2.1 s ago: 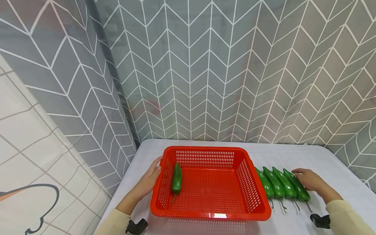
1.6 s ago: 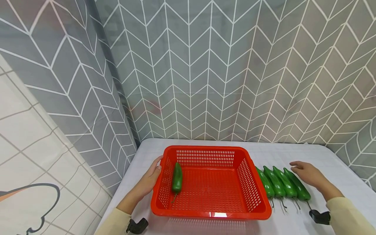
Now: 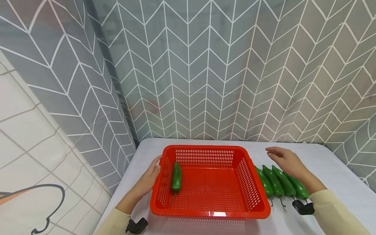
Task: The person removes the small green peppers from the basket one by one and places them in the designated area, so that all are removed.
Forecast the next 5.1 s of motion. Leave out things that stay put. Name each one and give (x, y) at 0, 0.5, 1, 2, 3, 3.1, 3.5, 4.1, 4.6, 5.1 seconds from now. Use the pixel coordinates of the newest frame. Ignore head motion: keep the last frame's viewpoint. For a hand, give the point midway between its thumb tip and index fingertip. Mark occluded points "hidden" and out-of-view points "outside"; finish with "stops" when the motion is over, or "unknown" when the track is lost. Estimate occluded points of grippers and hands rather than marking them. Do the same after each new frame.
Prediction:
right hand: (267, 154) (259, 150) (252, 146) (233, 143) (214, 146) (212, 147) (204, 150) (195, 155) (188, 161) (181, 167)

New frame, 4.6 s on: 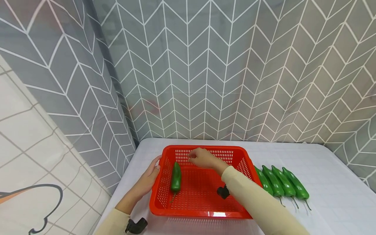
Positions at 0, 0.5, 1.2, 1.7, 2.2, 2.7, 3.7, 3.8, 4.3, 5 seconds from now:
small green pepper: (176, 178) (176, 178) (176, 178) (176, 177) (177, 177) (180, 175) (190, 166) (191, 166) (196, 163) (204, 160)
right hand: (187, 161) (181, 167) (177, 171) (175, 173) (176, 173) (179, 169) (188, 159) (189, 159) (194, 157) (203, 152)

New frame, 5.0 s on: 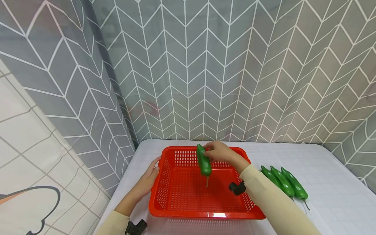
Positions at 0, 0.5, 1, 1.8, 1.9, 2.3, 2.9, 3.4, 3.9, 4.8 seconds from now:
small green pepper: (203, 161) (210, 158) (217, 154) (232, 153) (235, 153) (240, 154) (249, 155) (257, 157) (267, 158) (283, 166)
right hand: (202, 153) (209, 151) (216, 147) (233, 146) (235, 146) (240, 147) (250, 147) (258, 149) (269, 151) (286, 158)

